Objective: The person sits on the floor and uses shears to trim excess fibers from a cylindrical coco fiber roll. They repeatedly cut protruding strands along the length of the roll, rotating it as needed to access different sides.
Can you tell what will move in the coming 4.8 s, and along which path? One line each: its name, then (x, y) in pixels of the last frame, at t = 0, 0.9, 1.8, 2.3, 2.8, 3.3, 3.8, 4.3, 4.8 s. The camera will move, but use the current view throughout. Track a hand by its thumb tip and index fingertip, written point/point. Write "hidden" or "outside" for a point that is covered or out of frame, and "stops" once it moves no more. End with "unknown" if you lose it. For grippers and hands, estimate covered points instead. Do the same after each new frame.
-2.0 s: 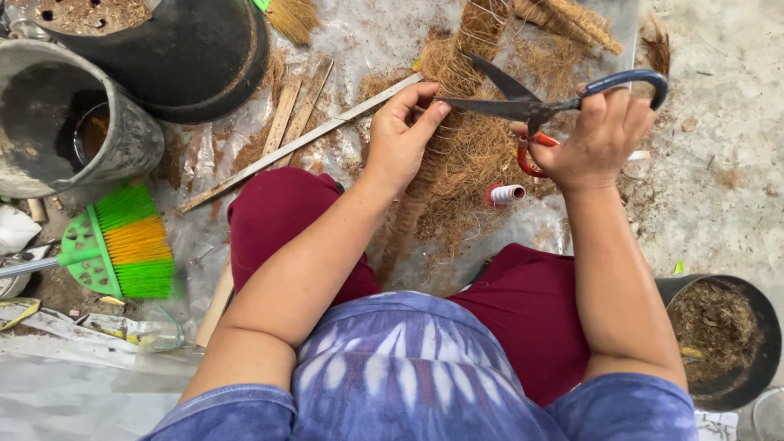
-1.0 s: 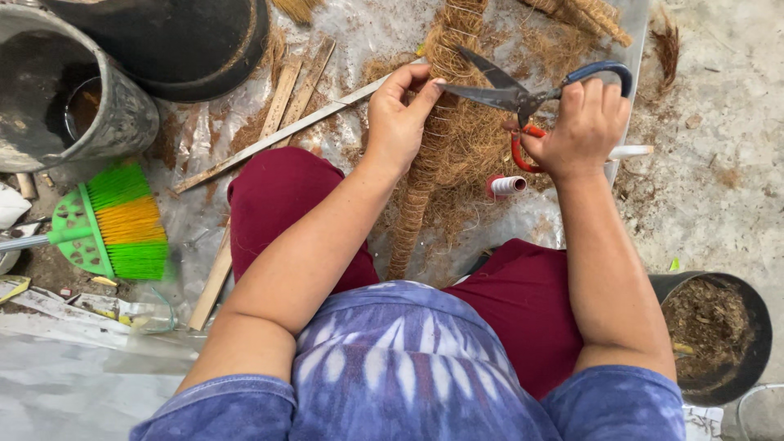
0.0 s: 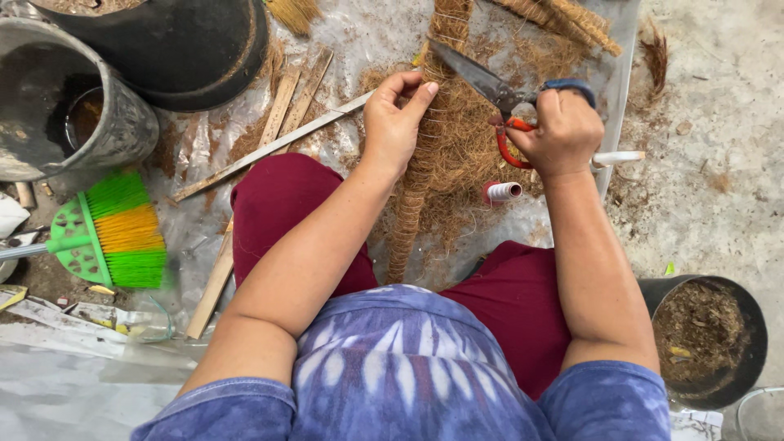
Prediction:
large shears with red and blue handles: (508, 99) (503, 135) (463, 166) (466, 162) (456, 157) (459, 150) (480, 140) (469, 145) (471, 144)
left hand: (434, 87)/(428, 78) (419, 88)/(415, 77) (421, 97)/(417, 85) (420, 100)/(416, 88) (427, 108)/(423, 96) (430, 116)/(426, 104) (422, 116)/(416, 102) (433, 125)/(421, 113) (431, 126)/(428, 109)
right hand: (495, 116)/(544, 113) (489, 151)/(494, 157) (447, 179)/(459, 179) (449, 175)/(456, 180) (441, 169)/(450, 173) (444, 161)/(450, 164) (446, 151)/(460, 153) (422, 164)/(458, 156) (441, 163)/(456, 154)

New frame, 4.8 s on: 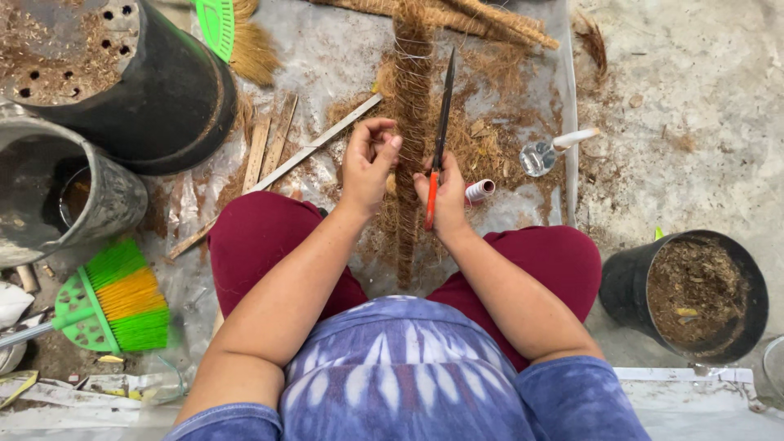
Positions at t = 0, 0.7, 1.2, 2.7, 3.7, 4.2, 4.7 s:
large shears with red and blue handles: (439, 152) (496, 139) (498, 142) (463, 138) (450, 221) (451, 217) (456, 214)
thread-wrapped coco fiber roll: (409, 145) (471, 143) (472, 146) (419, 134) (384, 135) (396, 143) (399, 144)
left hand: (397, 142)/(391, 127) outside outside (410, 133)/(410, 124) (379, 116)/(375, 123) (399, 132)/(394, 135) (400, 128)/(385, 142)
right hand: (415, 174)/(427, 163) (470, 144)/(481, 138) (472, 147)/(483, 139) (444, 155)/(450, 148) (460, 239)/(446, 242) (461, 230)/(443, 234) (461, 230)/(469, 240)

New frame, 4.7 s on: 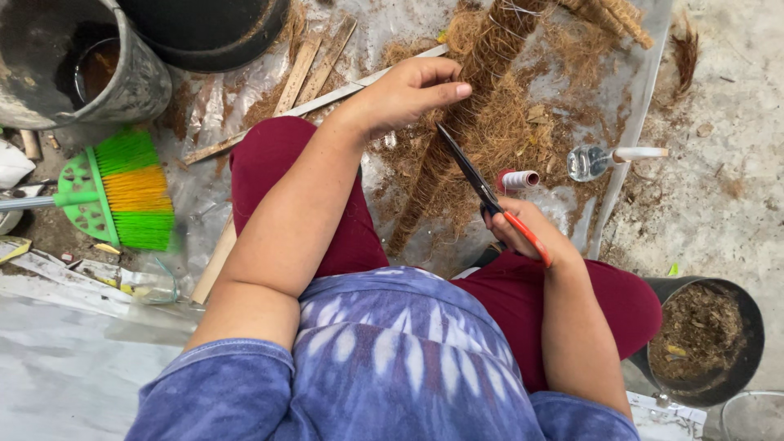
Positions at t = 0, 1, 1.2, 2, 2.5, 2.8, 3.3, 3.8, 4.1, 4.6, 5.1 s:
large shears with red and blue handles: (489, 198) (497, 205) (487, 223) (486, 202) (482, 200) (480, 206) (474, 198) (467, 203) (469, 207) (494, 173) (512, 166)
right hand: (491, 217)/(493, 228) (500, 224)/(501, 235) (493, 244)/(492, 249) (493, 216)/(493, 236) (493, 214)/(478, 228) (485, 223)/(478, 236) (480, 210)/(467, 225) (470, 220)/(462, 231) (466, 227)/(473, 230) (480, 186)/(482, 177) (500, 190)/(487, 186)

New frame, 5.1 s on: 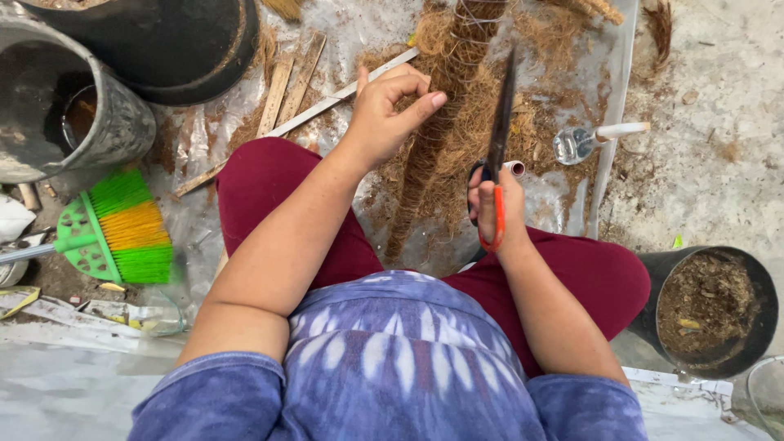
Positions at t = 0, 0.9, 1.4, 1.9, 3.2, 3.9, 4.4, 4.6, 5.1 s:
large shears with red and blue handles: (494, 159) (503, 155) (497, 168) (510, 164) (501, 170) (518, 167) (538, 151) (535, 166) (546, 134)
thread-wrapped coco fiber roll: (442, 118) (469, 128) (466, 130) (464, 129) (466, 132) (462, 132) (462, 133) (463, 132) (473, 133)
left hand: (439, 100)/(422, 111) (464, 138)/(466, 126) (465, 142)/(462, 129) (464, 142)/(457, 129) (467, 143)/(449, 127) (461, 139)/(444, 122) (461, 139)/(447, 131) (461, 138)/(445, 128) (467, 149)/(456, 136)
right hand: (483, 185)/(473, 181) (529, 191)/(474, 180) (517, 205)/(477, 195) (532, 201)/(497, 203) (525, 207)/(484, 204) (548, 209)/(496, 202) (566, 184)/(514, 187) (562, 201)/(521, 202) (596, 168)/(503, 171)

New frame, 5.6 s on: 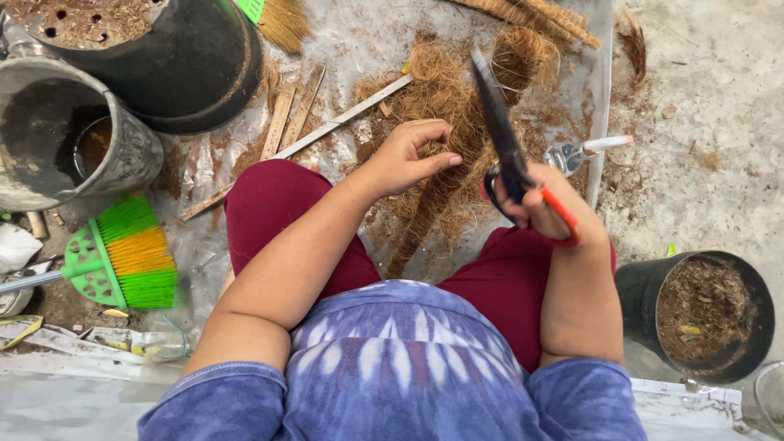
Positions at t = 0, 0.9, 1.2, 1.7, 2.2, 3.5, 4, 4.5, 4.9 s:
large shears with red and blue handles: (516, 168) (525, 140) (534, 142) (525, 135) (521, 142) (529, 143) (543, 132) (486, 150) (482, 146)
thread-wrapped coco fiber roll: (462, 149) (463, 144) (457, 143) (463, 146) (432, 136) (488, 138) (460, 123) (450, 123) (455, 130)
left hand: (458, 161)/(445, 148) (459, 155)/(446, 143) (455, 153)/(441, 146) (462, 155)/(448, 144) (438, 125)/(444, 109) (489, 142)/(487, 115) (458, 114)/(456, 108) (448, 112)/(440, 104) (452, 120)/(444, 120)
right hand: (540, 203)/(509, 202) (514, 172)/(501, 159) (525, 174)/(504, 157) (514, 162)/(499, 152) (509, 173)/(499, 161) (478, 156)/(499, 157) (516, 140)/(528, 143) (475, 161)/(468, 164) (471, 161)/(466, 160)

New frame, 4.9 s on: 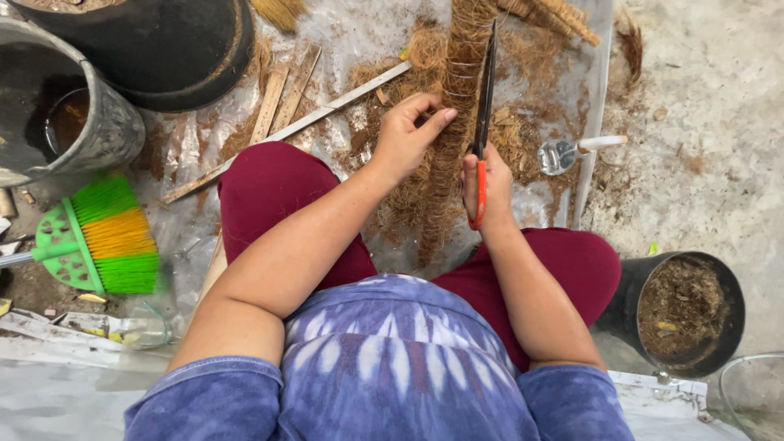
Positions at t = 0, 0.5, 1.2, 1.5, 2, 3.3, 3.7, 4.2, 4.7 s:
large shears with red and blue handles: (480, 140) (474, 143) (472, 162) (472, 164) (467, 161) (492, 168) (493, 173) (535, 138) (582, 145)
thread-wrapped coco fiber roll: (453, 123) (454, 124) (482, 127) (483, 129) (481, 126) (442, 117) (455, 120) (482, 133) (477, 123)
left hand: (452, 112)/(443, 112) (456, 118)/(451, 115) (476, 134)/(469, 135) (479, 133)/(472, 130) (473, 134)/(466, 132) (437, 45)/(442, 49) (452, 51)/(450, 62) (483, 79)/(483, 68) (487, 122)/(476, 87)
right hand: (469, 155)/(462, 153) (474, 143)/(446, 164) (472, 154)/(454, 178) (470, 152)/(450, 179) (464, 152)/(445, 177) (480, 183)/(482, 182) (474, 188)/(502, 184) (482, 160)/(505, 154) (564, 154)/(550, 152)

